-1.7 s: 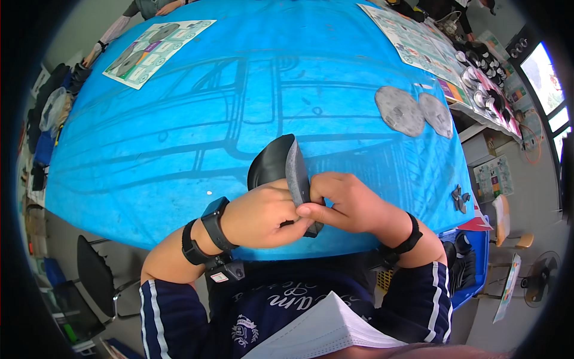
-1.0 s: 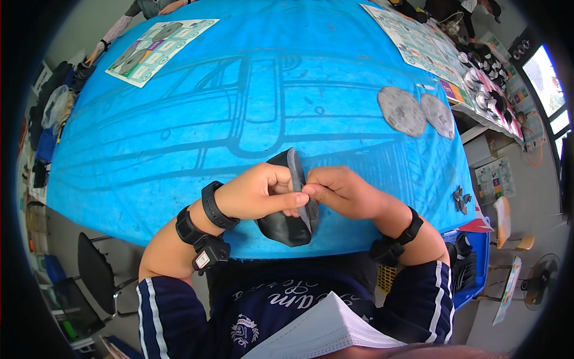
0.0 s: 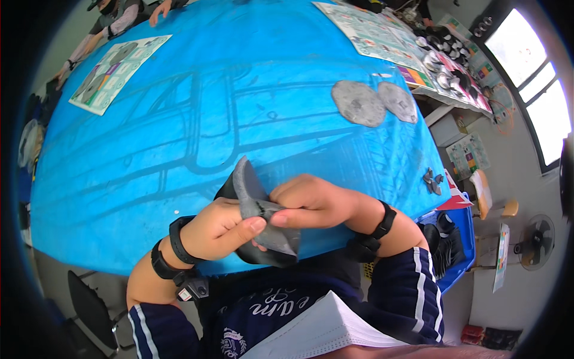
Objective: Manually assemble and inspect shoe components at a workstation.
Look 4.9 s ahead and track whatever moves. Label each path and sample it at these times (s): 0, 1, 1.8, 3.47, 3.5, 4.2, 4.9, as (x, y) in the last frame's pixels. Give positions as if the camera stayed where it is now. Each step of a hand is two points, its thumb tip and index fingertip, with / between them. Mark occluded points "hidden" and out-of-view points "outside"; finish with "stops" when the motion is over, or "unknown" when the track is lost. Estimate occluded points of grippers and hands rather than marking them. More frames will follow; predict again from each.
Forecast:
black shoe heel piece with grey lining: (258, 214) (258, 183) (260, 176) (264, 156) (264, 157) (259, 156) (262, 149)
left hand: (260, 223)/(268, 229) (255, 182)/(271, 197) (230, 165)/(229, 151) (237, 151)/(234, 130) (238, 150)/(235, 128) (236, 145)/(248, 133) (254, 157)/(251, 159)
right hand: (276, 223)/(297, 217) (283, 152)/(257, 171) (270, 157)/(271, 150) (267, 141)/(271, 133) (267, 141)/(271, 133) (258, 144)/(264, 138) (263, 135)/(267, 124)

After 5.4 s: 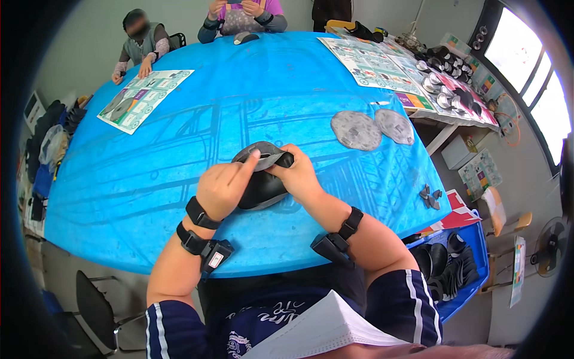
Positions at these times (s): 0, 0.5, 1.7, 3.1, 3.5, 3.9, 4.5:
black shoe heel piece with grey lining: (262, 178) (264, 179) (256, 181) (261, 178) (261, 183) (257, 184) (262, 193)
left hand: (243, 174)/(253, 155) (254, 176)/(260, 166) (250, 188)/(256, 158) (252, 181)/(258, 173) (241, 178)/(251, 169) (248, 169)/(243, 162) (262, 174)/(259, 167)
right hand: (263, 165)/(270, 155) (265, 171)/(270, 155) (262, 171)/(269, 156) (269, 168)/(271, 156) (269, 173)/(273, 158) (263, 173)/(265, 168) (261, 181)/(265, 168)

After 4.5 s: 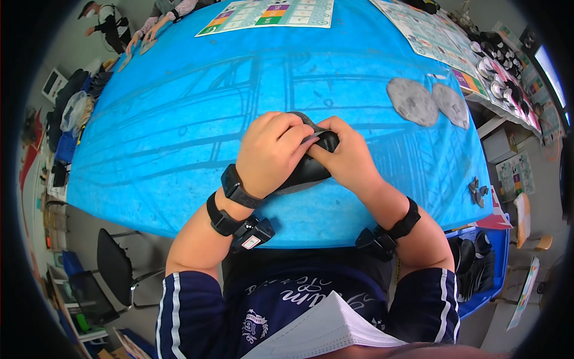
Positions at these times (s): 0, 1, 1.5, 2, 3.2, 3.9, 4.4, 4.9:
black shoe heel piece with grey lining: (308, 160) (296, 154) (294, 148) (304, 160) (303, 168) (307, 170) (300, 162) (301, 179)
left hand: (310, 138)/(308, 130) (291, 134)/(285, 87) (282, 127)/(286, 116) (293, 140)/(303, 123) (298, 143)/(305, 138) (295, 142)/(308, 135) (290, 145)/(288, 108) (279, 161)/(292, 143)
right hand: (308, 144)/(313, 130) (306, 142)/(307, 133) (320, 126)/(312, 120) (316, 135)/(313, 125) (307, 150)/(308, 139) (311, 144)/(316, 140) (319, 145)/(308, 133) (333, 156)/(319, 142)

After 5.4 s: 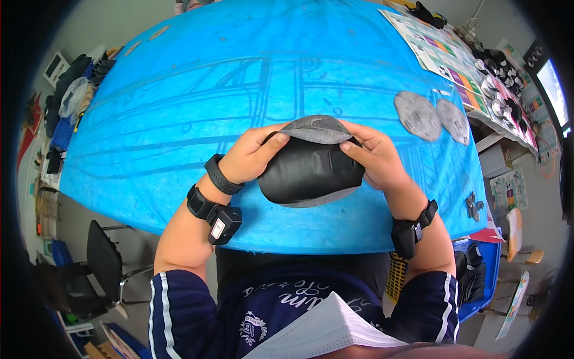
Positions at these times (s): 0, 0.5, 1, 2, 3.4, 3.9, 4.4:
black shoe heel piece with grey lining: (310, 163) (317, 193) (313, 181) (316, 209) (317, 191) (312, 188) (315, 180)
left hand: (293, 138)/(306, 128) (296, 167)/(316, 150) (293, 153)/(312, 133) (298, 189)/(314, 184) (285, 171)/(298, 163) (292, 168)/(306, 154) (306, 160)/(309, 154)
right hand: (340, 142)/(329, 126) (341, 164)/(338, 158) (337, 169)/(331, 138) (343, 189)/(329, 182) (349, 177)/(349, 170) (336, 181)/(337, 179) (337, 160)/(339, 129)

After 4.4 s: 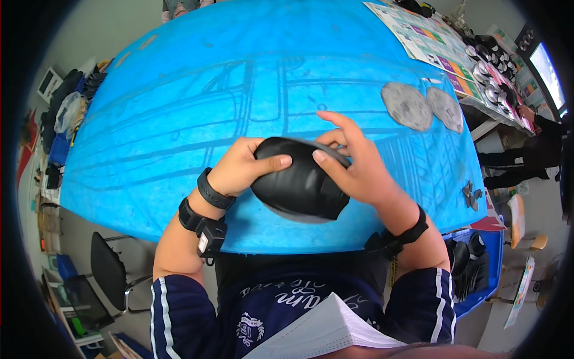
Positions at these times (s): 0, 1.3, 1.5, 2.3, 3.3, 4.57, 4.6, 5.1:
black shoe heel piece with grey lining: (299, 180) (303, 167) (301, 174) (320, 160) (301, 143) (328, 144) (328, 142) (319, 140)
left hand: (288, 160)/(292, 153) (283, 147)/(288, 144) (282, 159)/(289, 144) (289, 176)/(305, 144) (282, 154)/(302, 130) (293, 163)/(308, 136) (290, 161)/(308, 135) (286, 161)/(305, 124)
right hand: (319, 158)/(320, 125) (336, 144)/(331, 127) (334, 155)/(327, 140) (319, 179)/(318, 173) (322, 175)/(309, 171) (327, 160)/(324, 159) (327, 162)/(323, 161) (321, 168)/(322, 170)

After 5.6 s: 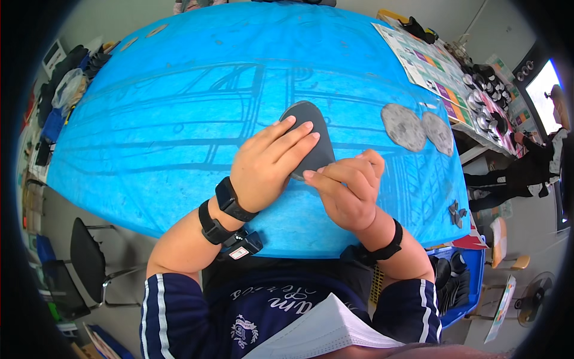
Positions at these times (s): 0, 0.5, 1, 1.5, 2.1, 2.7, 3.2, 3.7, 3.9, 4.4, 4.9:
black shoe heel piece with grey lining: (309, 144) (306, 173) (306, 152) (304, 131) (303, 150) (485, 171) (443, 313) (437, 280) stops
left hand: (287, 153)/(312, 132) (281, 151)/(299, 137) (288, 137)/(288, 134) (278, 123)/(285, 127) (281, 131)/(286, 135) (252, 112)/(260, 108) (256, 113)/(262, 108) (248, 115)/(254, 113) (253, 116)/(259, 114) (258, 121)/(264, 120) (264, 136)/(267, 133)
right hand: (316, 179)/(313, 174) (331, 175)/(325, 167) (325, 144)/(338, 121) (336, 128)/(328, 120) (325, 140)/(326, 141) (467, 181)/(464, 178) (439, 302)/(439, 305) (430, 282)/(437, 285) (428, 280)/(430, 281) (462, 203)/(461, 200) (288, 116)/(286, 116)

